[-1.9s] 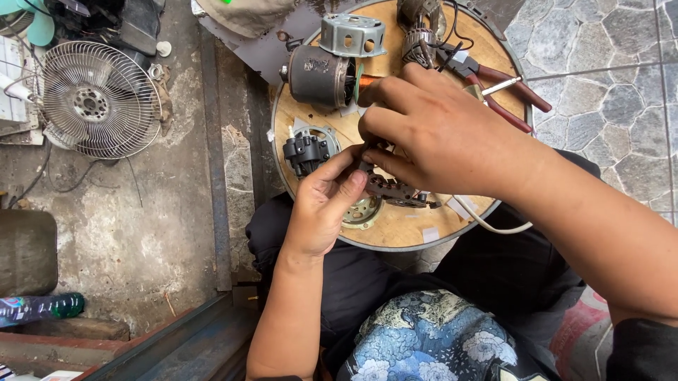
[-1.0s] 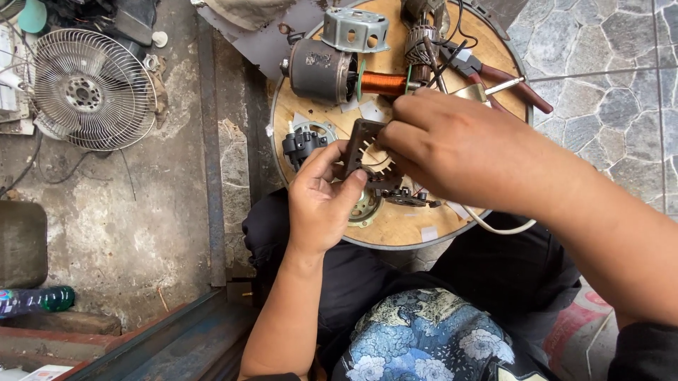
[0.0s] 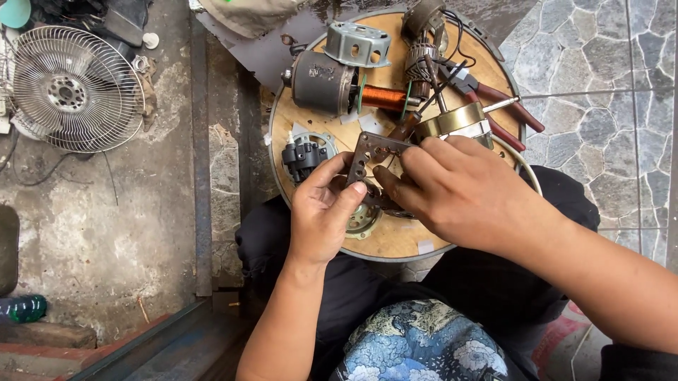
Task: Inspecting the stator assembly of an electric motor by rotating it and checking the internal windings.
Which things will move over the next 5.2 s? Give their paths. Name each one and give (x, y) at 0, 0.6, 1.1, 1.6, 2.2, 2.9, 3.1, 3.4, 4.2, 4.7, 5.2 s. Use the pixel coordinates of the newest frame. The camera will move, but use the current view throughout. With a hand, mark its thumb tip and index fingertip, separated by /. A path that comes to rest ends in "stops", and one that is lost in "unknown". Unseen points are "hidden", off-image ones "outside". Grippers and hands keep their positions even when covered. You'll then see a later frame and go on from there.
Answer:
square brown metal stator core: (379, 171) (379, 167) (383, 167) (380, 159) (383, 159) (399, 180) (397, 178) (396, 189) (376, 177) (379, 172) (384, 166)
left hand: (360, 190)/(359, 156) (357, 192)/(358, 154) (365, 199)/(361, 154) (359, 190)/(355, 152) (367, 189)/(363, 151) (375, 198)/(373, 163) (376, 196)/(371, 165) (379, 200)/(376, 167) (350, 195)/(350, 157) (357, 193)/(360, 158) (362, 194)/(359, 153)
right hand: (404, 190)/(393, 173) (396, 217)/(373, 164) (409, 209)/(377, 172) (400, 174)/(400, 158) (389, 162)/(379, 157) (378, 170)/(390, 146) (420, 165)/(395, 141) (407, 173)/(399, 164) (407, 201)/(387, 175) (398, 204)/(377, 167) (413, 202)/(392, 173)

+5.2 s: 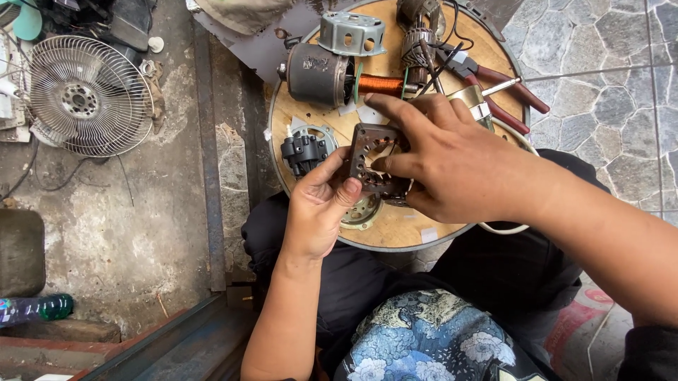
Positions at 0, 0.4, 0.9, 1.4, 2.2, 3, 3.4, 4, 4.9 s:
square brown metal stator core: (379, 159) (376, 152) (381, 157) (393, 175) (368, 177) (371, 169) (371, 167) (381, 159) (372, 152)
left hand: (358, 187)/(354, 147) (358, 179)/(352, 143) (367, 180)/(364, 145) (376, 198)/(376, 156) (370, 196)/(365, 159) (347, 189)/(344, 147) (351, 189)/(351, 149) (359, 187)/(358, 147) (359, 175)/(357, 141)
right hand: (410, 194)/(388, 165) (393, 172)/(389, 161) (379, 152)/(372, 146) (370, 162)/(384, 145) (376, 179)/(366, 165) (407, 172)/(382, 150) (404, 173)/(368, 152) (417, 168)/(386, 161) (381, 182)/(376, 166)

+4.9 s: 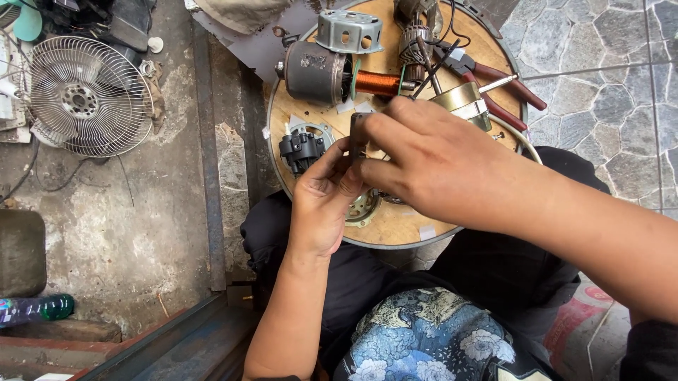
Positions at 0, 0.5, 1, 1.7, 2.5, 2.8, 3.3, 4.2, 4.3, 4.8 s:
square brown metal stator core: (371, 151) (392, 169) (383, 165) (347, 150) (363, 156) (365, 155) (364, 153) (375, 145) (374, 147) (378, 152)
left hand: (358, 175)/(356, 140) (363, 182)/(369, 149) (361, 186)/(354, 149) (339, 182)/(328, 145) (364, 183)/(343, 156) (368, 185)/(342, 156) (360, 177)/(339, 147) (366, 180)/(350, 142) (365, 179)/(349, 144) (367, 188)/(358, 148)
right hand: (380, 181)/(375, 165) (364, 150)/(386, 126) (377, 144)/(376, 114) (383, 175)/(384, 119) (398, 173)/(390, 135) (400, 173)/(392, 135) (392, 173)/(391, 132) (397, 156)/(407, 132) (395, 162)/(407, 133) (411, 184)/(398, 169)

